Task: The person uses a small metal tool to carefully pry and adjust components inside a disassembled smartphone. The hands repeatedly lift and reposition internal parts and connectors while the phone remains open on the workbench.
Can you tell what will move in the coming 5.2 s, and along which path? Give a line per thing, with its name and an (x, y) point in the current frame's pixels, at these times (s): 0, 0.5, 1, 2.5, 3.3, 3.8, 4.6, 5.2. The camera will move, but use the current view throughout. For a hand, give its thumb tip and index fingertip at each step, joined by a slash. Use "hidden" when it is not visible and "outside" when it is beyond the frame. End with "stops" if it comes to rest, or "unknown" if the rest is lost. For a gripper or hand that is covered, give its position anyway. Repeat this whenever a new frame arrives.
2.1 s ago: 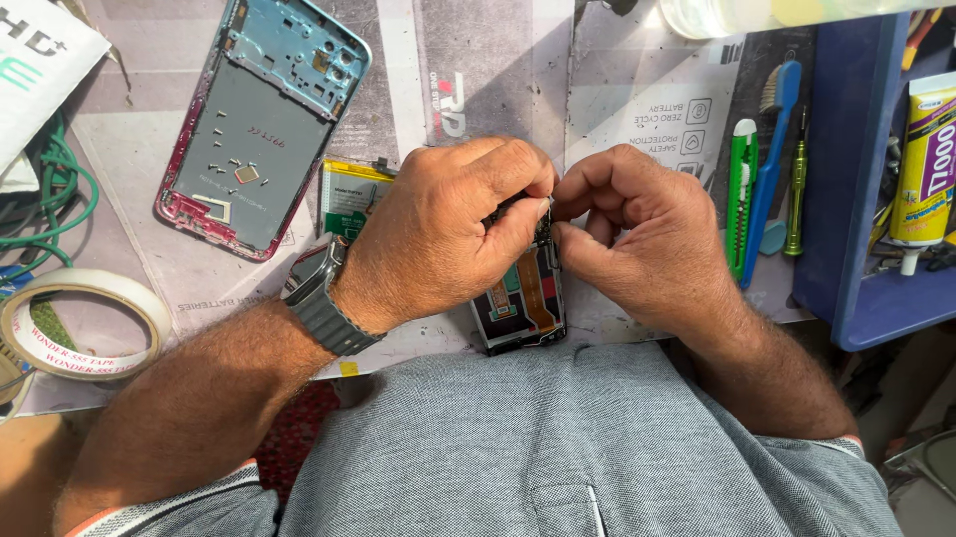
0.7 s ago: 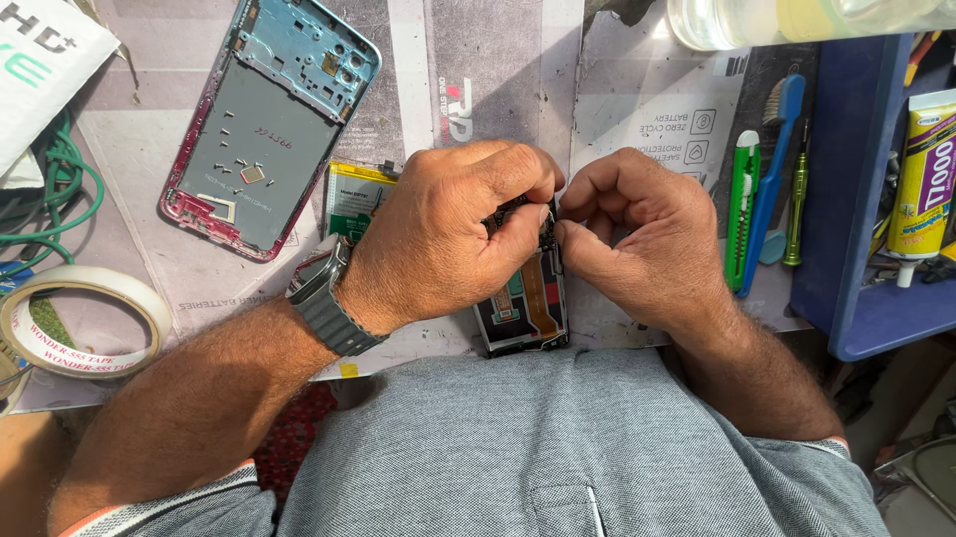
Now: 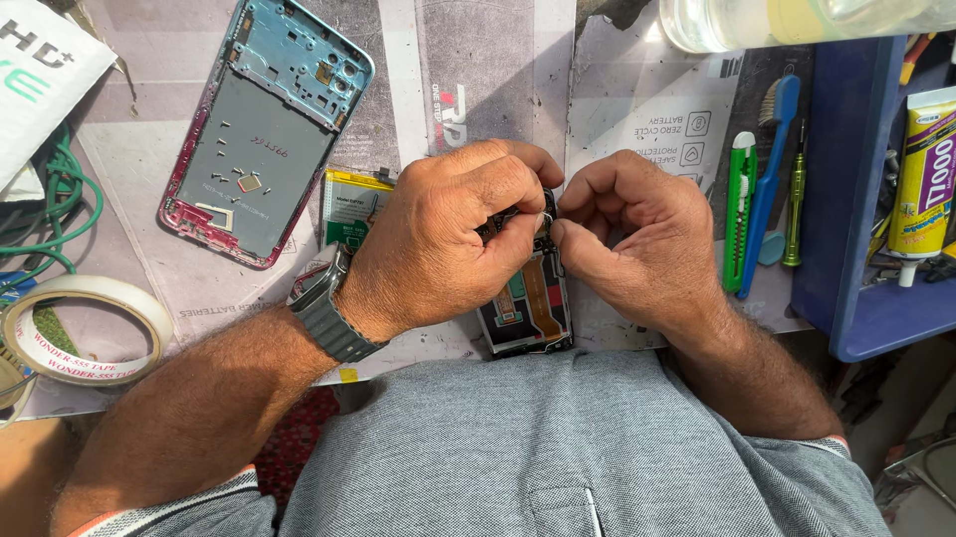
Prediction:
left hand: (531, 214)/(520, 216) (534, 216)/(527, 211) (514, 206)/(543, 178) (531, 215)/(526, 216) (517, 209)/(535, 180) (515, 204)/(537, 167) (532, 209)/(538, 180) (539, 213)/(538, 169)

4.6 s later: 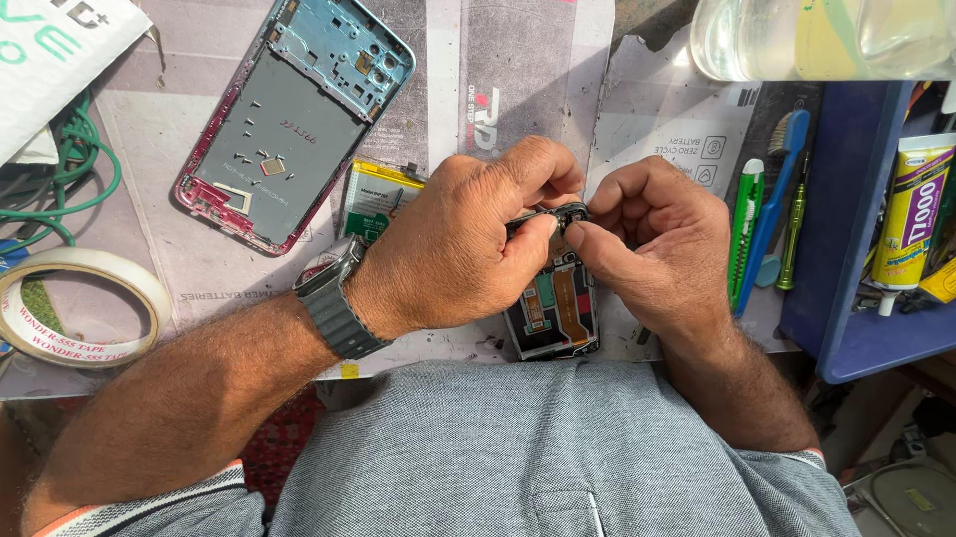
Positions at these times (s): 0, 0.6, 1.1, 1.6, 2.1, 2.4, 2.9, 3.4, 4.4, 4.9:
opened smartphone with exposed circuitry: (550, 283) (549, 284) (545, 283) (546, 283) (546, 280) (544, 280) (544, 279) (537, 268) (528, 273) (530, 272)
left hand: (552, 217)/(562, 188) (559, 221)/(563, 178) (545, 222)/(553, 159) (545, 219)/(552, 157) (542, 214)/(552, 154) (539, 215)/(548, 156) (537, 213)/(544, 156) (521, 184)/(528, 137) (511, 174)/(516, 127) (512, 175)/(517, 128)
right hand: (578, 230)/(595, 207) (575, 230)/(594, 210) (593, 234)/(588, 208) (590, 244)/(591, 217) (583, 256)/(585, 236) (588, 252)/(589, 229) (593, 240)/(592, 222) (572, 258)/(570, 210) stops

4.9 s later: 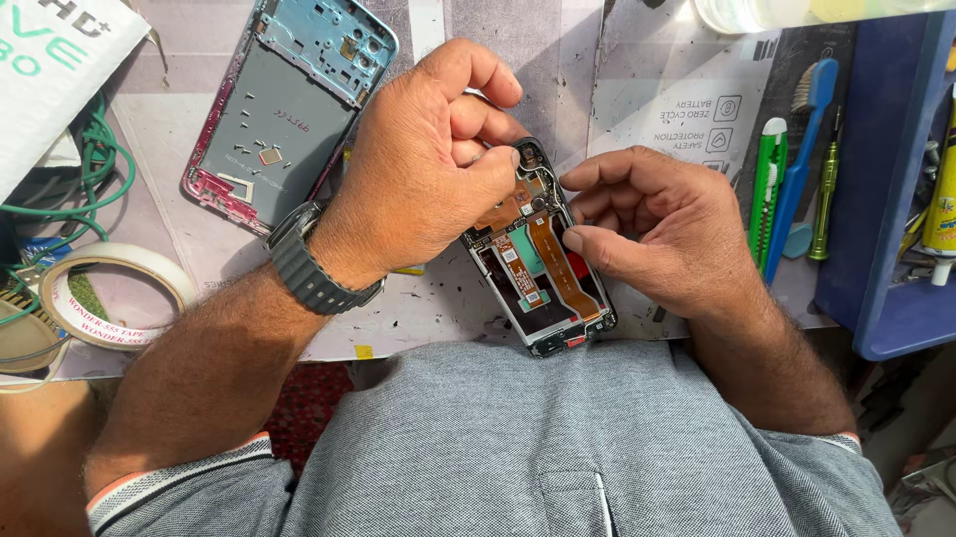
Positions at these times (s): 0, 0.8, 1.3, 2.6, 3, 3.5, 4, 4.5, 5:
left hand: (509, 149)/(510, 100) (502, 142)/(502, 99) (503, 157)/(500, 107) (513, 156)/(517, 110) (515, 158)/(520, 111) (516, 159)/(521, 112) (516, 157)/(520, 113) (515, 152)/(527, 108) (525, 156)/(532, 116)
right hand: (575, 236)/(570, 182) (595, 226)/(574, 188) (590, 230)/(574, 188) (581, 240)/(572, 194) (583, 239)/(572, 195) (580, 241)/(568, 196) (583, 241)/(571, 196) (588, 234)/(577, 188) (554, 218)/(559, 180)

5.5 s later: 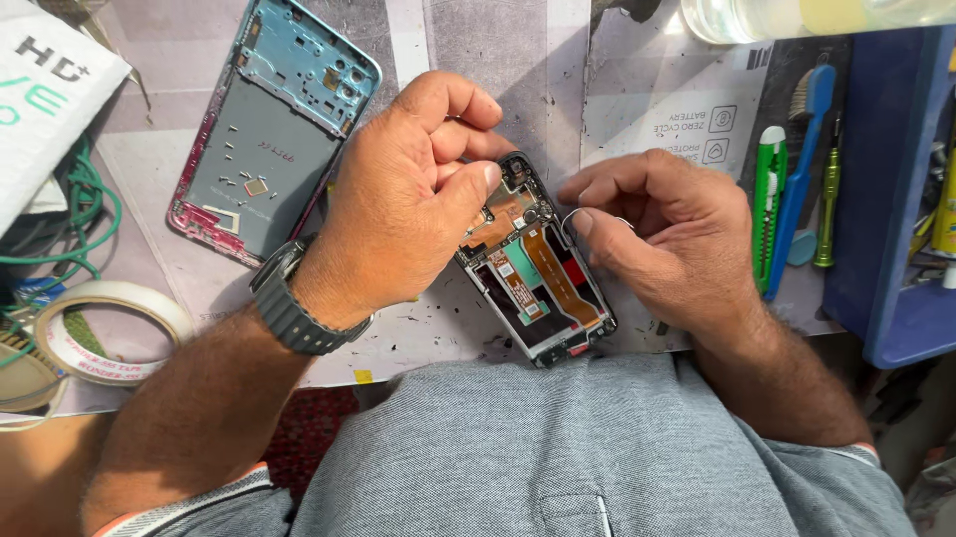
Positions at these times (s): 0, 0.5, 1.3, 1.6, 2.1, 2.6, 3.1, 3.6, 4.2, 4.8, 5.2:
right hand: (584, 219)/(585, 202) (580, 221)/(578, 211) (581, 223)/(579, 212) (580, 223)/(579, 214) (543, 254)/(539, 198) (564, 242)/(561, 230) (584, 240)/(584, 228) (578, 241)/(578, 230) (558, 230)/(569, 219) (578, 243)/(576, 228) (570, 256)/(563, 217)

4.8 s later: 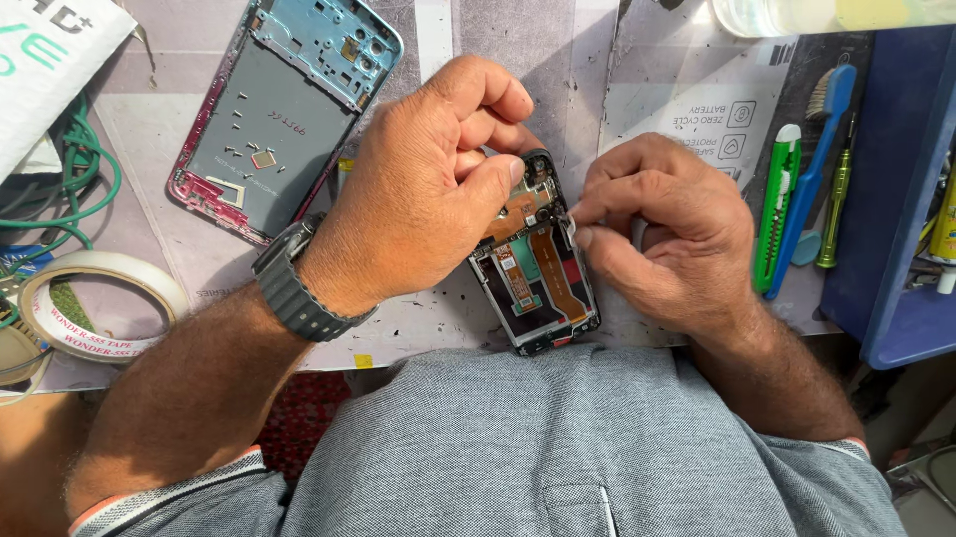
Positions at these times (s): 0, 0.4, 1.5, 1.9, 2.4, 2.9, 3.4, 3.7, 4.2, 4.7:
left hand: (505, 152)/(518, 105) (506, 153)/(518, 106) (505, 167)/(535, 166) (527, 245)/(538, 210) (531, 219)/(531, 220) (522, 218)/(497, 220) (525, 214)/(500, 216) (521, 217)/(500, 216) (540, 214)/(528, 211) (544, 213)/(529, 209)
right hand: (584, 231)/(584, 215) (577, 243)/(573, 202) (550, 257)/(560, 236) (551, 246)/(565, 230) (552, 241)/(579, 212) (572, 230)/(557, 206) (574, 221)/(584, 209) (586, 219)/(591, 208) (598, 234)/(608, 221) (603, 226)/(614, 218)

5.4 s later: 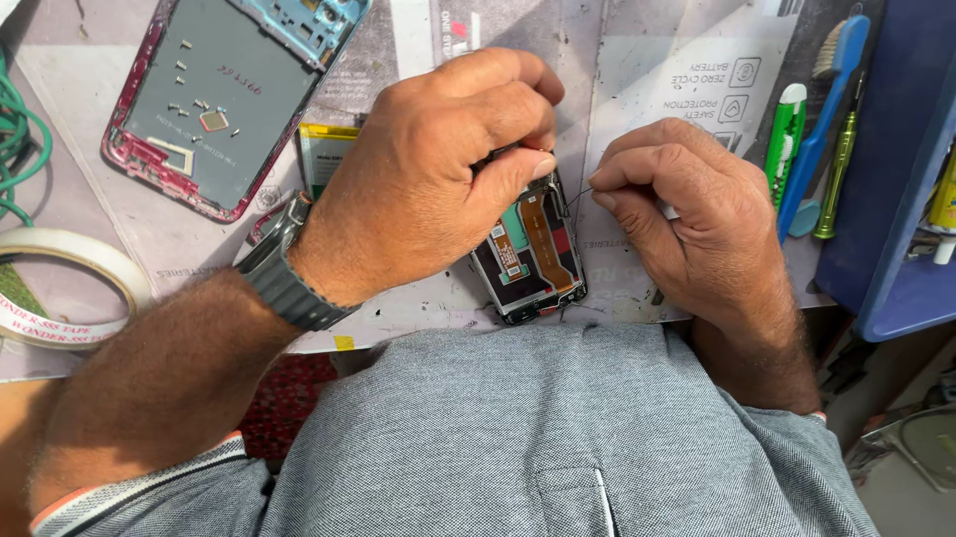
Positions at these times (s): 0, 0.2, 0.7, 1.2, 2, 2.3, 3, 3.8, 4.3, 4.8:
opened smartphone with exposed circuitry: (524, 224) (516, 229) (514, 232) (535, 250) (530, 237) (538, 223) (511, 192) (513, 184) (507, 182) (507, 189)
left hand: (554, 158)/(528, 151) (553, 154)/(536, 132) (519, 122)/(498, 115) (481, 134)/(469, 147) (501, 139)/(509, 89) (515, 193)/(540, 35) (511, 201)/(536, 137) (519, 192)/(535, 72) (526, 163)/(511, 19) (525, 161)/outside
right hand: (597, 189)/(610, 178) (596, 186)/(611, 176) (574, 232)/(581, 165) (618, 213)/(598, 177) (613, 221)/(606, 185) (623, 206)/(618, 168) (591, 189)/(582, 144) (586, 168)/(584, 155) (573, 178)/(572, 165) (564, 179)/(558, 167)

